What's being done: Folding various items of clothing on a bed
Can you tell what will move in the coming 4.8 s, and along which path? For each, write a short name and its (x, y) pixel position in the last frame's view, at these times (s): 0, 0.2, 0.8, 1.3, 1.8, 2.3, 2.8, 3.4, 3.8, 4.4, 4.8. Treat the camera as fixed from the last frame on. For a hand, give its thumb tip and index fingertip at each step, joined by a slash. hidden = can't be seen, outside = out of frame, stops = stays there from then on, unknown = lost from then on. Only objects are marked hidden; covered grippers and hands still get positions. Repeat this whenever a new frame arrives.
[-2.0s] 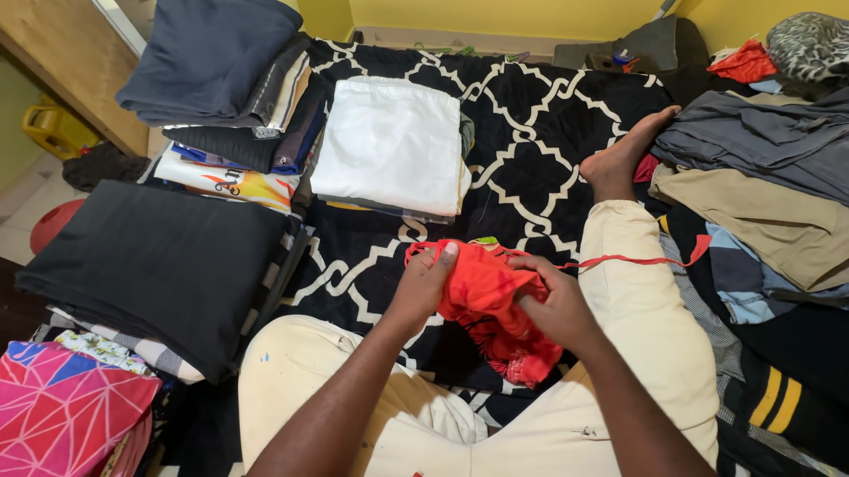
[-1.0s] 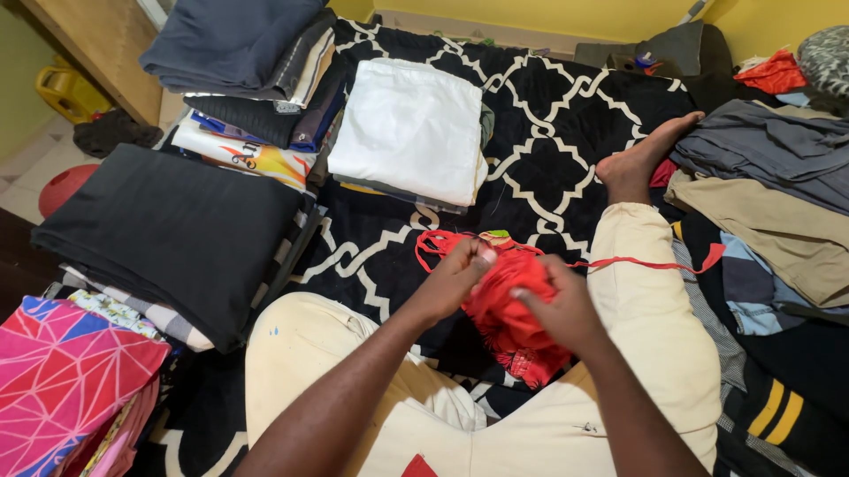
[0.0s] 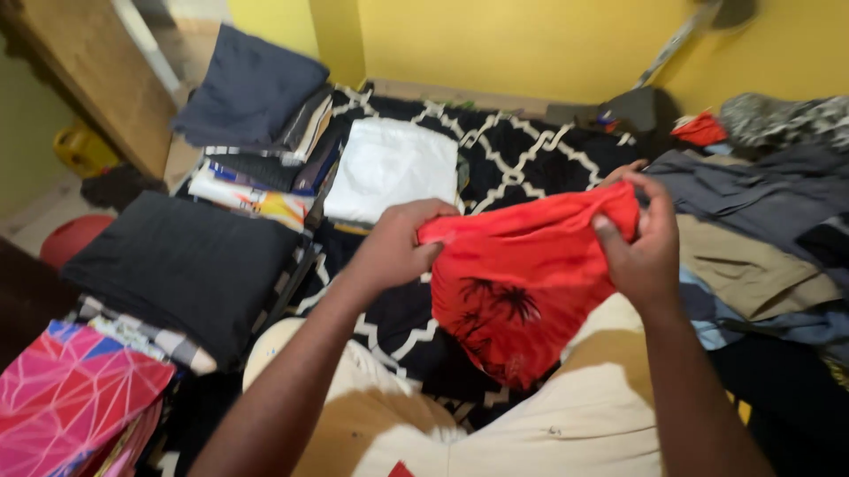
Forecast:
red garment with palm tree print: (524, 276) (549, 240) (518, 278) (513, 314) (502, 320) (507, 301) (544, 279) (558, 305) (538, 260) (545, 269) (556, 264)
left hand: (433, 242)/(458, 231) (455, 170)/(478, 176) (457, 189)/(446, 206) (438, 263)/(501, 262) (433, 274)/(456, 266) (446, 263)/(437, 268) (470, 242)/(445, 241) (461, 295)/(488, 294) (434, 152)/(440, 150) (434, 175)/(425, 188) (439, 162)/(414, 177)
right hand: (606, 217)/(625, 176) (651, 172)/(666, 127) (657, 260)/(612, 244) (642, 292)/(580, 279) (645, 285)/(639, 289) (667, 270)/(645, 271) (729, 205)/(713, 217) (709, 205)/(673, 200) (716, 198)/(698, 211) (721, 210)/(699, 210) (744, 161)/(738, 169)

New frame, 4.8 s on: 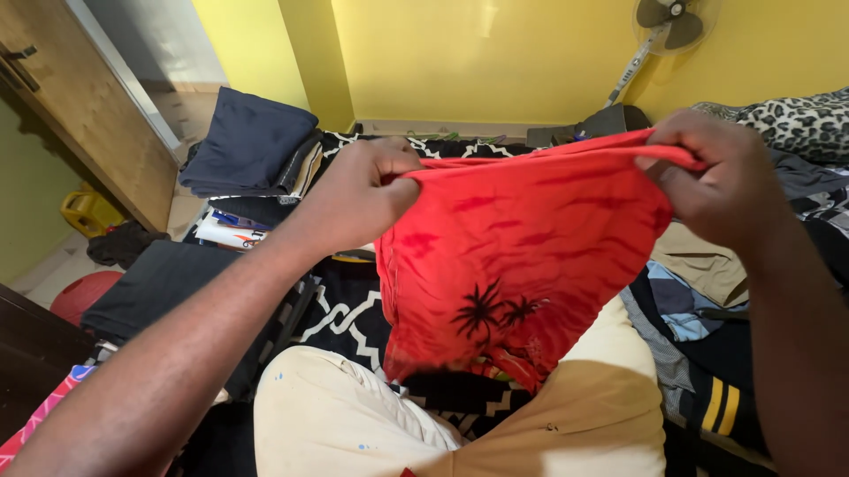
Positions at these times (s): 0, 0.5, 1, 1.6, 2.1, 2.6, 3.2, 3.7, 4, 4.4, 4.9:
red garment with palm tree print: (511, 258) (540, 255) (517, 260) (540, 206) (489, 313) (493, 300) stops
left hand: (405, 184)/(385, 197) (365, 180)/(406, 159) (446, 122)/(447, 134) (442, 212)/(444, 207) (403, 387)/(414, 371) (445, 357)/(451, 348) (441, 323)/(451, 347) (424, 322)/(426, 310) (386, 297)/(389, 285) (388, 277)/(386, 260) (294, 278)/(272, 259)
right hand: (651, 162)/(648, 168) (723, 162)/(750, 85) (640, 113)/(618, 94) (631, 247)/(625, 238) (530, 421)/(519, 412) (457, 387)/(465, 336) (466, 352)/(465, 356) (442, 380)/(445, 375) (439, 377)/(441, 374) (444, 389)/(440, 384) (441, 396)/(436, 387)

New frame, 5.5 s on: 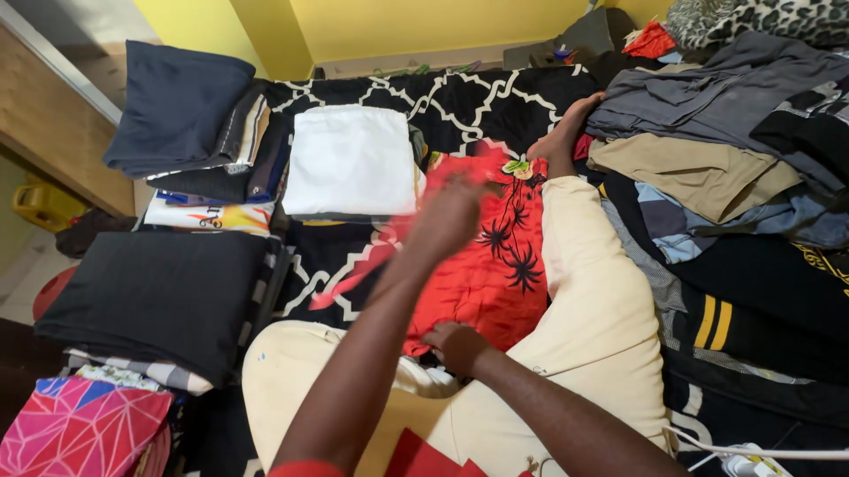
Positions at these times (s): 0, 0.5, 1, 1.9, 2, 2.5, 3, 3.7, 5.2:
red garment with palm tree print: (483, 260) (479, 257) (477, 255) (472, 259) (471, 259) (470, 259) (474, 262) (481, 258) (469, 271)
left hand: (456, 219)/(469, 198) (440, 305)/(449, 272) (424, 327)/(400, 319) (395, 310)/(394, 307) (401, 311)/(402, 303) (410, 324)/(402, 308) (403, 334)/(406, 314) (412, 324)/(399, 315) (378, 344)/(403, 328)
right hand: (434, 353)/(426, 344) (436, 359)/(439, 352) (432, 358)/(420, 335) (480, 297)/(481, 274) (490, 284)/(484, 277) (516, 239)/(504, 226) (524, 238)/(525, 210) (493, 376)/(481, 333) (535, 360)/(516, 345)

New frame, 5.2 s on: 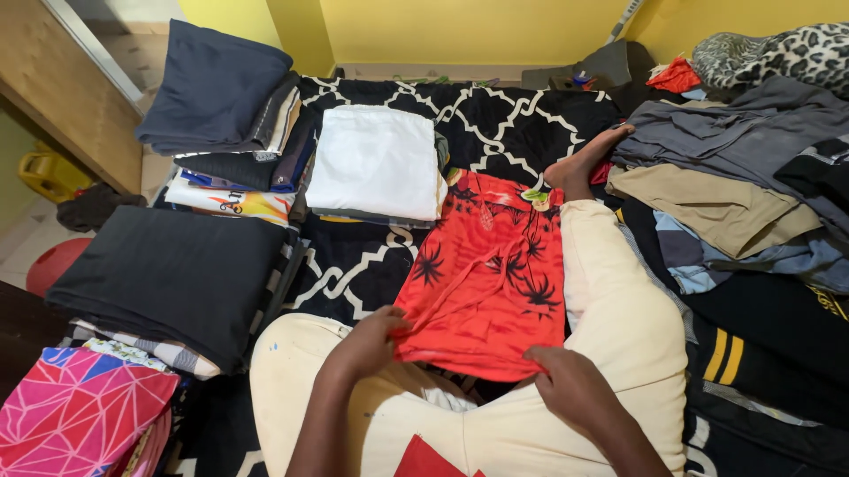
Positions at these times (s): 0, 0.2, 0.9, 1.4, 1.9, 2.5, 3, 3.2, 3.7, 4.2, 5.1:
red garment with palm tree print: (486, 278) (484, 295) (502, 263) (500, 266) (496, 264) (490, 264) (489, 264) (488, 263) (483, 260) (484, 262) (484, 270)
left hand: (387, 342)/(413, 329) (389, 360)/(401, 355) (448, 200)/(439, 193) (433, 258)/(426, 252) (427, 267)/(418, 266) (416, 279)/(410, 274) (424, 271)/(417, 269) (419, 275)/(411, 274) (419, 271)/(406, 267) (427, 266)/(402, 277) (465, 288)/(459, 288)
right hand: (545, 374)/(526, 357) (549, 392)/(525, 376) (572, 242)/(568, 225) (553, 261)/(563, 248) (545, 278)/(548, 263) (550, 249)/(551, 238) (502, 229)/(506, 214) (501, 227)/(504, 223) (499, 217)/(500, 200) (495, 239)/(489, 231) (490, 231)/(488, 230)

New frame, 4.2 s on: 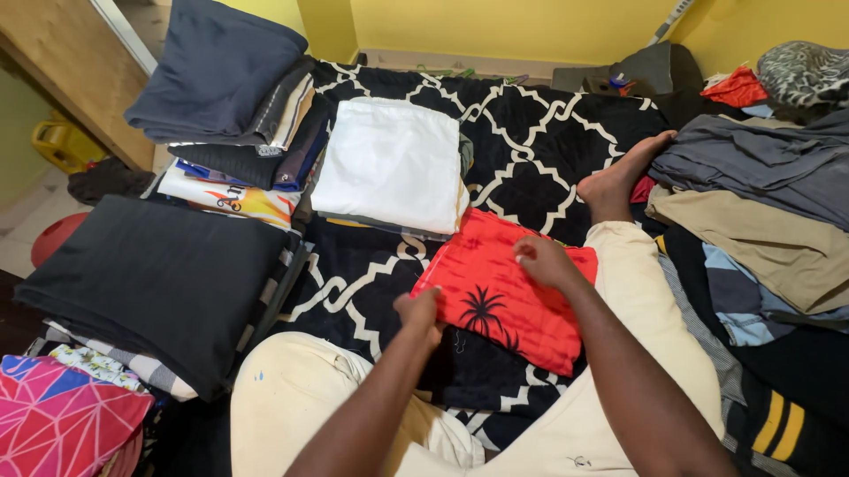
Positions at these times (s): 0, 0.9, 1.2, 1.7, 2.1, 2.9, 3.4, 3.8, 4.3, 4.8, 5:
red garment with palm tree print: (504, 286) (505, 297) (518, 299) (512, 320) (524, 254) (487, 315) (488, 309) (494, 309) stops
left hand: (440, 286)/(411, 294) (482, 315)/(474, 313) (457, 284)/(458, 282) (452, 276)/(452, 280) (447, 244)/(453, 234) (444, 301)/(430, 293) (435, 262)/(440, 267) (438, 276)/(441, 266) (483, 303)/(484, 286) (437, 270)/(439, 264) (436, 274)/(438, 268)
right hand: (519, 260)/(513, 250) (516, 254)/(513, 252) (572, 258)/(564, 242) (576, 281)/(577, 271) (591, 271)/(606, 250) (527, 319)/(557, 307) (540, 309)/(541, 311) (557, 297)/(556, 307) (555, 285)/(552, 294) stops

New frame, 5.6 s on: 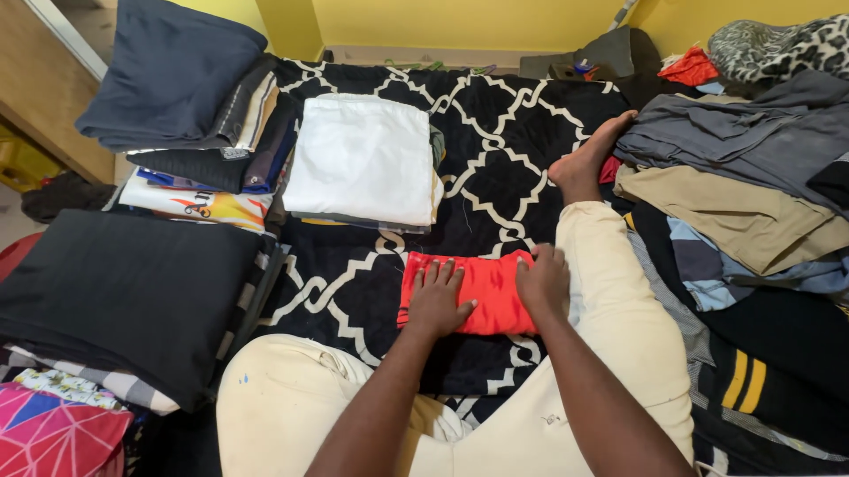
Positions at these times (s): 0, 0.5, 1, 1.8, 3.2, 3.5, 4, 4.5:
left hand: (475, 304)/(461, 272) (470, 294)/(453, 265) (417, 282)/(403, 252) (416, 274)/(408, 280) (461, 264)/(455, 271) (470, 265)/(464, 274) (469, 256)/(452, 262) (468, 289)/(446, 274)
right hand: (520, 263)/(528, 258) (481, 285)/(490, 263) (522, 280)/(549, 254) (511, 289)/(541, 284) (493, 259)/(501, 259) (477, 255)/(490, 256) (479, 254)/(472, 246) (500, 253)/(485, 254)

